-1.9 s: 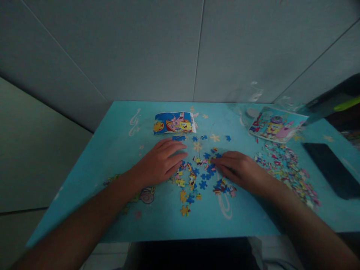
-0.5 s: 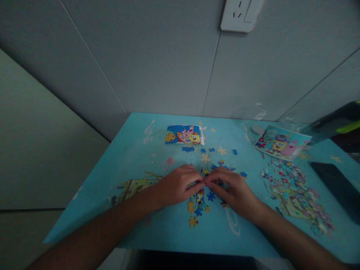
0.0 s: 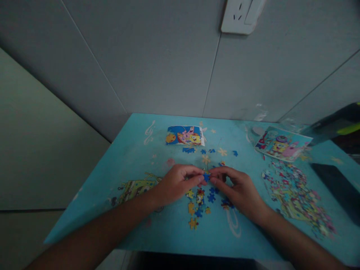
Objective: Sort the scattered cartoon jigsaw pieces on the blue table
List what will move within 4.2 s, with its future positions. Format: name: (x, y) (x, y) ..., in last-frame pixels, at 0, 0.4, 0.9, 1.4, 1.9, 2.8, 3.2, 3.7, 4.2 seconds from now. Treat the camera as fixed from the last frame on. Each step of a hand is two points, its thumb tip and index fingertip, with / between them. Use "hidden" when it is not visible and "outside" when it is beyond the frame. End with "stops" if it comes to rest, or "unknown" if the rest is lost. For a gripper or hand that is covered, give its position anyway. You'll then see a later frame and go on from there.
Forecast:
left hand: (204, 178)/(207, 177) (206, 180)/(206, 168) (207, 184)/(209, 169) (207, 187)/(207, 179) (202, 175)/(202, 175) (185, 162)/(189, 159) (189, 168)/(190, 165) (183, 166)/(184, 165) (186, 171)/(187, 170)
right hand: (212, 180)/(209, 175) (213, 180)/(209, 176) (211, 184)/(207, 180) (213, 181)/(210, 179) (215, 178)/(212, 176) (221, 173)/(217, 172) (236, 164)/(232, 162) stops

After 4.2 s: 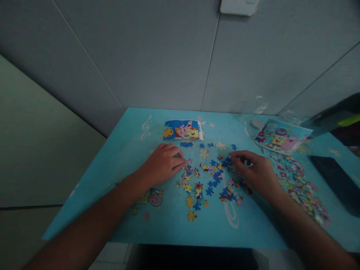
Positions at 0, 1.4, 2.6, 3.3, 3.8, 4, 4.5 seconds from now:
blue jigsaw piece: hidden (207, 173) (220, 130) (227, 130) stops
left hand: (184, 166)/(185, 165) (205, 176)/(205, 173) (186, 160)/(187, 159) (193, 173)/(193, 169) (192, 174)/(191, 170) (193, 174)/(192, 170) (191, 162)/(194, 160)
right hand: (235, 159)/(230, 156) (212, 170)/(208, 170) (221, 130)/(218, 129) (216, 162)/(214, 162) (215, 166)/(211, 162) (215, 168)/(211, 164) (217, 163)/(214, 161)

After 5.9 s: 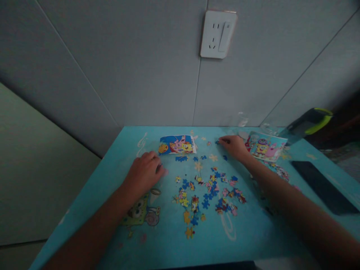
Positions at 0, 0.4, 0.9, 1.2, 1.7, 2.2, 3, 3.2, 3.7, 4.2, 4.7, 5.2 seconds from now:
solid blue jigsaw piece: (175, 172) (164, 169) (163, 172) (163, 169) stops
blue and red jigsaw piece: hidden hidden hidden hidden hidden (213, 169) (169, 168) stops
blue patterned jigsaw piece: hidden hidden hidden hidden hidden hidden hidden hidden (185, 183) (185, 183) (183, 185) (190, 176)
left hand: (163, 166)/(159, 168) (167, 171)/(162, 172) (172, 169)/(174, 163) (194, 190)/(199, 181) (177, 172)/(177, 172) (154, 162)/(155, 163) (158, 164)/(160, 166) (159, 164)/(161, 164) (180, 182)/(181, 176) (180, 181)/(179, 174) (180, 180)/(178, 177) (189, 180)/(193, 173)
right hand: (221, 140)/(219, 140) (219, 160)/(218, 159) (220, 177)/(220, 174) (216, 179)/(215, 180) (215, 172)/(210, 171) (218, 170)/(217, 170) (173, 166)/(172, 166) (187, 169)/(183, 170) (207, 176)/(203, 175) (189, 185)/(186, 181) (189, 186)/(187, 185) (194, 179)/(190, 176)

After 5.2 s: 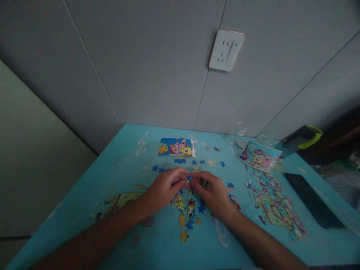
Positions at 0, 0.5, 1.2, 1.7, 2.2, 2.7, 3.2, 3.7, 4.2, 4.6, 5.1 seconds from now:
blue patterned jigsaw piece: (189, 178) (211, 150) (216, 150) (217, 150) (217, 150) (217, 150) (217, 150) (217, 150) hidden hidden hidden
dark blue and white jigsaw piece: hidden hidden hidden hidden (198, 186) (197, 188) (197, 184) (199, 183) (226, 155) stops
left hand: (187, 183)/(191, 177) (187, 184)/(190, 185) (188, 189)/(191, 189) (186, 193)/(189, 189) (187, 191)/(195, 186) (188, 187)/(191, 184) (170, 183)/(172, 186) (174, 189)/(178, 185) unknown
right hand: (192, 183)/(188, 180) (215, 152)/(213, 152) (225, 156)/(221, 151) (224, 153)/(221, 151) (205, 184)/(202, 182) (198, 191)/(197, 188) (202, 186)/(199, 185) (203, 184)/(201, 185) (230, 156)/(227, 154) (221, 174)/(219, 173) (219, 182)/(220, 180)

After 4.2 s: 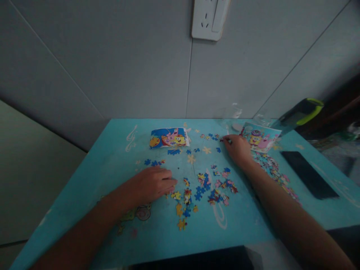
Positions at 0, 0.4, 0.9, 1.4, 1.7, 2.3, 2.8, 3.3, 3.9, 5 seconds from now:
yellow jigsaw piece: hidden hidden hidden (179, 174) (184, 175) (184, 176) (166, 158) hidden hidden hidden
blue and pink jigsaw piece: hidden hidden (214, 167) (204, 168) (190, 175) (191, 173) (194, 170) (164, 169) stops
right hand: (225, 140)/(223, 139) (216, 160)/(214, 159) (215, 168)/(216, 166) (207, 168)/(202, 166) (192, 180)/(187, 172) (193, 175)/(193, 177) (195, 171)/(195, 176) (167, 169)/(167, 174) (179, 165)/(177, 160) (209, 140)/(208, 138)

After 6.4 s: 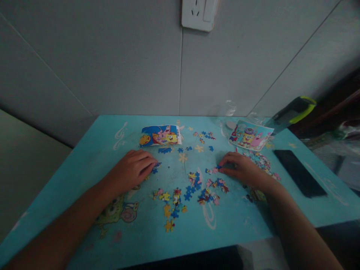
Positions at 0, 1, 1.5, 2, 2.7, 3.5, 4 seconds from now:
left hand: (154, 166)/(158, 164) (158, 168)/(163, 164) (177, 195)/(179, 194) (133, 151)/(136, 146) (128, 158)/(133, 153) (131, 162)/(136, 160) (132, 160)/(138, 156)
right hand: (221, 170)/(220, 168) (218, 165)/(217, 163) (196, 188)/(192, 184) (211, 173)/(207, 167) (174, 175)/(172, 179) (216, 170)/(217, 167) (216, 169)/(214, 166)

